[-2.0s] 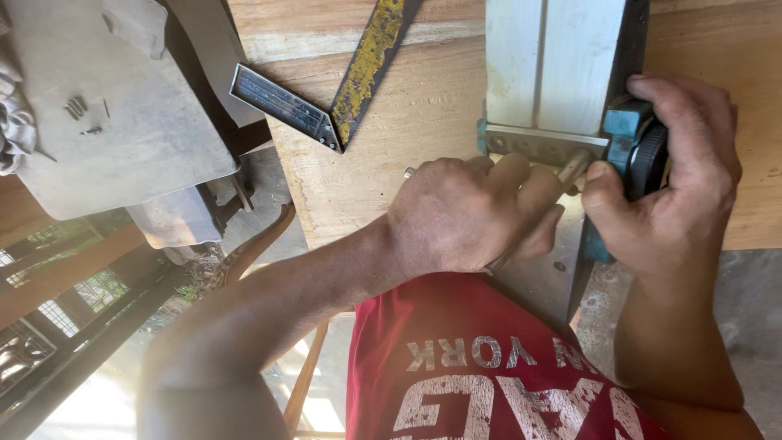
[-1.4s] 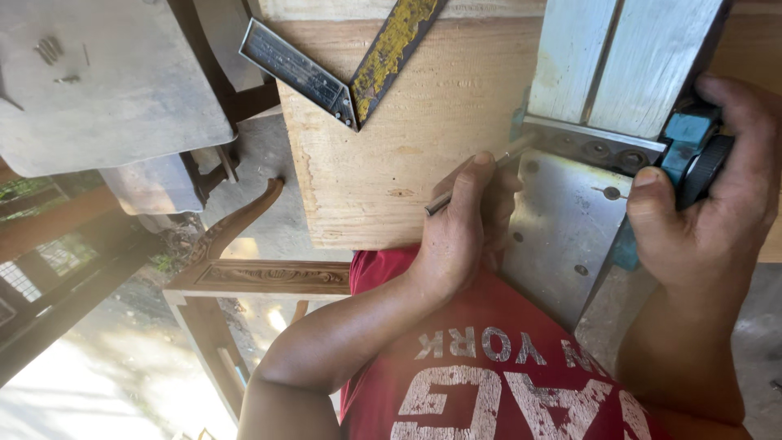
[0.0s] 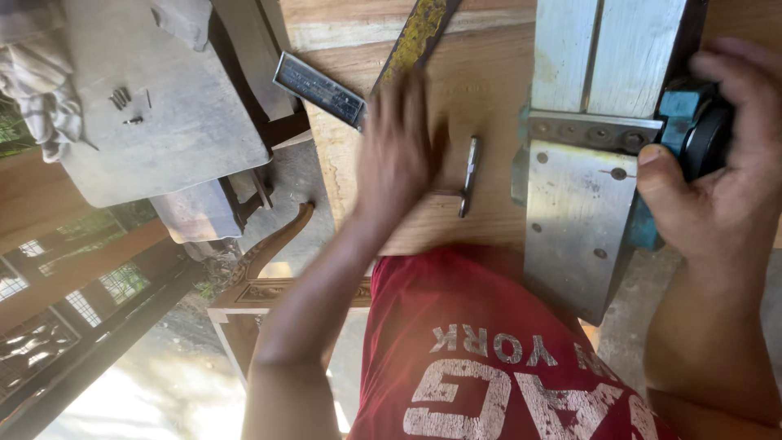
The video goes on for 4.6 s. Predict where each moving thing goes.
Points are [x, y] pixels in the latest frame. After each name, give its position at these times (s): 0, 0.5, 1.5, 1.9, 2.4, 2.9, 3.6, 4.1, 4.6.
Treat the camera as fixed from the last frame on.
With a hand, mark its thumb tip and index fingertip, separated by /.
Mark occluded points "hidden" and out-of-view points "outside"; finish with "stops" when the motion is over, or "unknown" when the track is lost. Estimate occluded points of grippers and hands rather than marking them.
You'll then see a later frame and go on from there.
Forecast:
teal electric planer with metal sole: [599, 134] [598, 119] [599, 145] [600, 145] [598, 147] [607, 141] [615, 149] [616, 141] [593, 141]
try square with worn yellow blade: [397, 67] [458, 157] [529, 198] [528, 195] [525, 193] [590, 196] [586, 184] [451, 190] [382, 73]
left hand: [444, 125]/[422, 69] [461, 147]/[436, 116] [535, 244]/[505, 201] [534, 244]/[504, 202] [532, 243]/[503, 202] [593, 265]/[563, 226] [597, 269]/[565, 220] [483, 234]/[448, 209] [416, 67]/[412, 17]
right hand: [634, 161]/[707, 86] [681, 145]/[731, 107] [677, 167]/[714, 118] [679, 171]/[711, 121] [677, 170]/[704, 120] [684, 163]/[727, 118] [681, 176]/[721, 122] [698, 175]/[743, 126] [678, 140]/[716, 98]

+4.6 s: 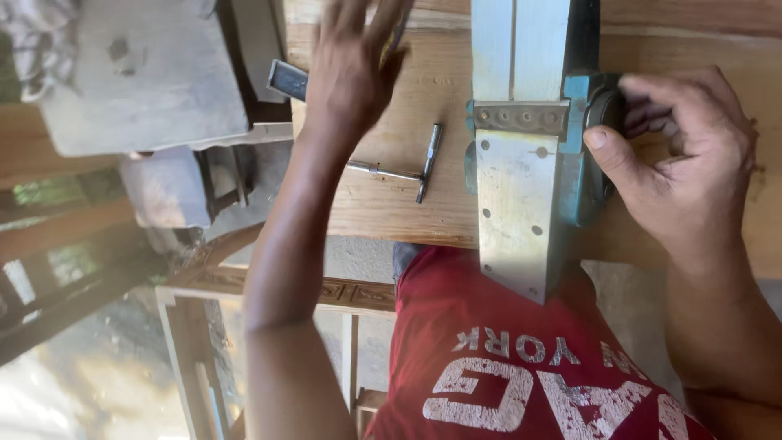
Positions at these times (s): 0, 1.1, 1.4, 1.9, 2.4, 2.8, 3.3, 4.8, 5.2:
teal electric planer with metal sole: [532, 128] [520, 131] [529, 131] [535, 143] [532, 141] [536, 134] [544, 142] [479, 236] [479, 236]
metal T-handle socket wrench: [408, 175] [463, 162] [498, 162] [515, 173] [440, 156] [439, 145] [448, 150] [346, 197] [346, 197]
small metal bolt: hidden [127, 62] [127, 62] [127, 62] [127, 62] [127, 62] [127, 62] [87, 95] [70, 103]
left hand: [395, 57]/[394, 8] [471, 138]/[470, 178] [512, 134]/[523, 184] [545, 158]/[522, 187] [456, 130]/[455, 181] [445, 117]/[457, 171] [457, 123]/[465, 173] [118, 102]/[106, 89] [125, 101]/[116, 95]
right hand: [597, 131]/[627, 98] [561, 123]/[601, 49] [573, 132]/[621, 57] [574, 138]/[633, 65] [576, 140]/[625, 65] [573, 127]/[621, 65] [570, 138]/[626, 71] unknown

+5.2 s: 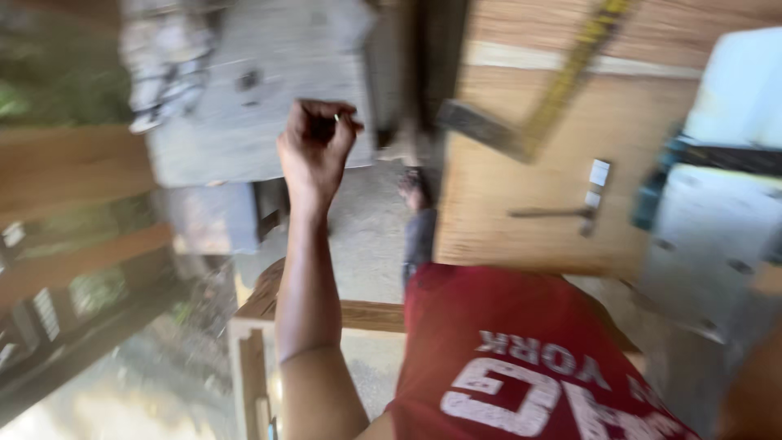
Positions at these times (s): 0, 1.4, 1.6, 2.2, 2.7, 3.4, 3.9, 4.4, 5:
teal electric planer with metal sole: [723, 177] outside outside [719, 180] [715, 222] [754, 205] [767, 207] [757, 190] [744, 184]
left hand: [351, 116]/[346, 109] outside outside [457, 144]/[451, 125] [273, 93]/[266, 91] [720, 190]/[749, 170] [736, 196]/[756, 177] [720, 192]/[735, 168] [713, 192]/[734, 166]
right hand: [747, 154]/outside outside outside [730, 175]/[730, 162] [675, 183]/[678, 166] [759, 199]/[781, 185] [766, 202]/outside [759, 198]/[780, 174] [743, 202]/[781, 180]

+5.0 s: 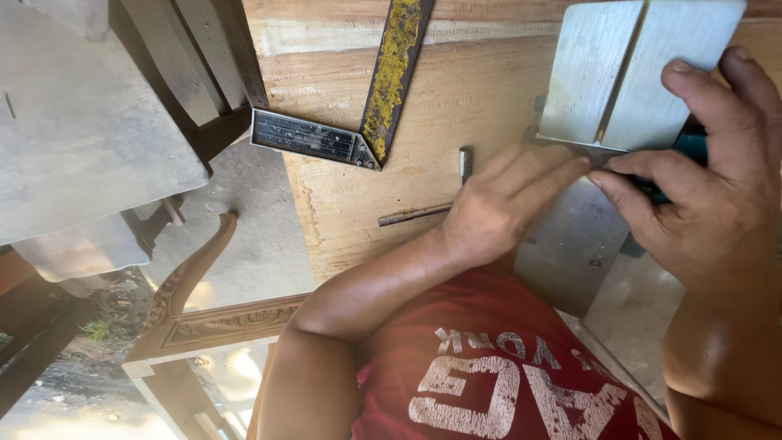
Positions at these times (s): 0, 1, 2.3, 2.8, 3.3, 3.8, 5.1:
teal electric planer with metal sole: [599, 159] [606, 169] [608, 165] [612, 165] [610, 164] [584, 151] [608, 155]
left hand: [565, 183]/[578, 155] [569, 178]/[576, 156] [571, 179]/[579, 154] [574, 184]/[585, 159] [576, 178]/[581, 156] [567, 166]/[563, 141] [526, 180]/[527, 152]
right hand: [599, 182]/[630, 156] [612, 190]/[681, 156] [612, 177]/[627, 156] [613, 174]/[626, 158] [605, 164]/[631, 160] [604, 153]/[611, 148] [699, 167]/[732, 139]

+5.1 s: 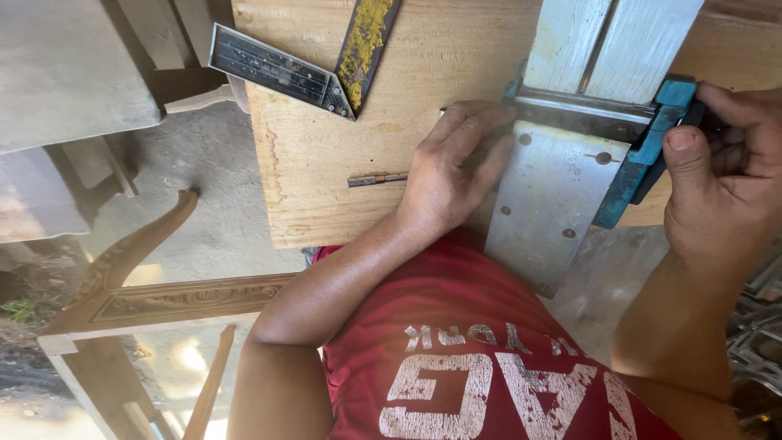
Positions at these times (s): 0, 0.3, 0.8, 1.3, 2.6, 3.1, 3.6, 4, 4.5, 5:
teal electric planer with metal sole: [586, 125] [590, 121] [595, 121] [592, 131] [597, 125] [592, 130] [583, 130] [599, 123] [639, 135] [652, 138]
metal T-handle socket wrench: [389, 178] [389, 178] [389, 178] [389, 178] [389, 178] [389, 178] [446, 171] [478, 184] [565, 143] [553, 152]
left hand: [506, 144]/[509, 113] [527, 143]/[525, 114] [557, 138]/[579, 103] [561, 130]/[573, 104] [560, 127]/[573, 101] [562, 126]/[580, 98] [420, 183]/[432, 168] [508, 174]/[476, 189] [596, 116]/[577, 164] [597, 144]/[586, 114]
right hand: [672, 135]/[704, 109] [682, 126]/[710, 109] [617, 140]/[630, 110] [587, 129]/[602, 119] [591, 125]/[618, 118] [598, 121]/[607, 111] [595, 114]/[605, 100] [612, 97]/[656, 72] [708, 74]/[744, 12] [617, 149]/[629, 127]

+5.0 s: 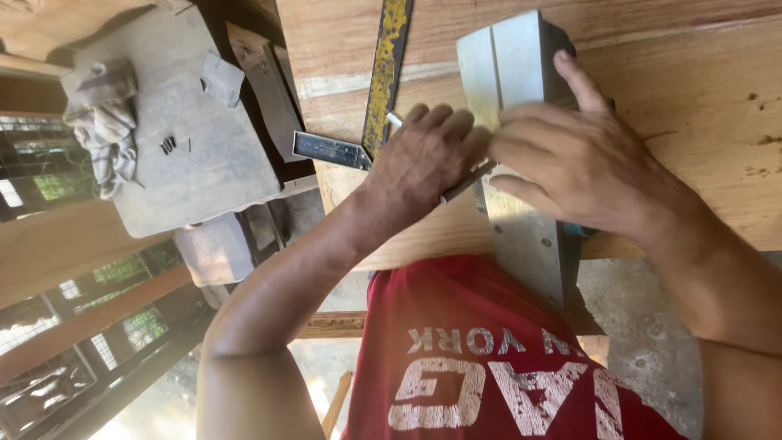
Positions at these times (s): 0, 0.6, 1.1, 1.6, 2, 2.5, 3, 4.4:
teal electric planer with metal sole: [523, 159] [523, 120] [504, 149] [510, 152] [506, 143] [498, 158] [505, 151] [525, 151]
metal T-handle socket wrench: [452, 177] [446, 165] [442, 155] [446, 181] [431, 177] [422, 183] [422, 160] [471, 187]
left hand: [488, 168]/[474, 147] [549, 157]/[558, 130] [411, 66]/[431, 61] [423, 198]/[447, 212] [521, 210]/[528, 201] [458, 166]/[472, 174] [475, 156]/[467, 148] [499, 176]/[476, 178]
right hand: [497, 170]/[501, 152] [497, 151]/[487, 146] [485, 149]/[482, 144] [488, 147]/[488, 148] [479, 155]/[479, 154] [482, 172]/[478, 152] [549, 128]/[573, 119] [559, 135]/[597, 131]

